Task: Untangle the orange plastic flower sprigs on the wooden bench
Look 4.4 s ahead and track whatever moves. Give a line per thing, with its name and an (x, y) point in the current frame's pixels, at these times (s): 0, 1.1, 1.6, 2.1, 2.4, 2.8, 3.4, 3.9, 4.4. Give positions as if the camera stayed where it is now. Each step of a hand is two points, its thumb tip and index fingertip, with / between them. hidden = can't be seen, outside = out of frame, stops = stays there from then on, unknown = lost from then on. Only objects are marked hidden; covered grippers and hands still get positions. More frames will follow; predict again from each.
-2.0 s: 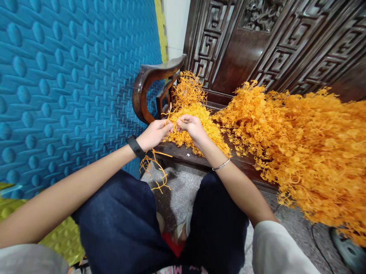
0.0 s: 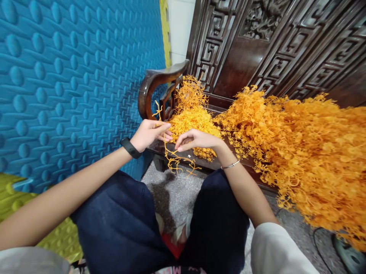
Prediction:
bare orange plastic branching stem: (173, 155) (177, 152) (266, 82) (197, 92) (186, 111) (189, 109) (195, 125) (198, 127) (186, 122)
left hand: (175, 125)/(173, 129) (169, 119)/(171, 125) (162, 106)/(169, 123) (159, 106)/(165, 117) (181, 126)/(171, 112) (176, 121)/(180, 132) (180, 125)/(186, 129) (183, 129)/(187, 132) (189, 135)/(186, 131)
right hand: (179, 153)/(176, 151) (183, 137)/(187, 137) (223, 100)/(214, 109) (217, 99)/(209, 111) (194, 112)/(193, 121) (193, 117)/(192, 124) (192, 125)/(191, 131) (191, 125)/(191, 132) (202, 118)/(205, 113)

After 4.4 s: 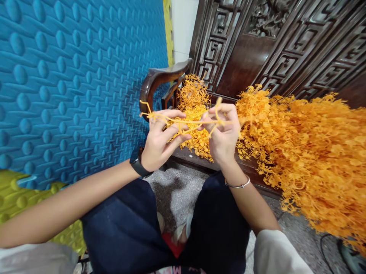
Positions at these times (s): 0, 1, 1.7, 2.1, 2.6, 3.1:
bare orange plastic branching stem: (188, 122) (182, 149) (181, 147) (183, 140) (197, 113) (221, 99)
left hand: (189, 135)/(188, 131) (188, 137)/(190, 131) (190, 140)/(188, 133) (190, 138)/(195, 129) (193, 139)/(201, 114) (191, 158)/(209, 145)
right hand: (204, 117)/(207, 112) (191, 135)/(191, 114) (191, 135)/(189, 128) (194, 131)/(192, 124) (202, 117)/(202, 108) (220, 107)/(222, 98)

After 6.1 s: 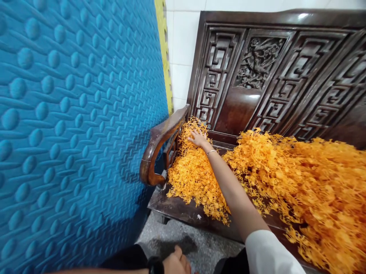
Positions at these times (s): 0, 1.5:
left hand: outside/(186, 270) (260, 187)/(258, 168)
right hand: (188, 137)/(190, 130) (286, 147)/(285, 143)

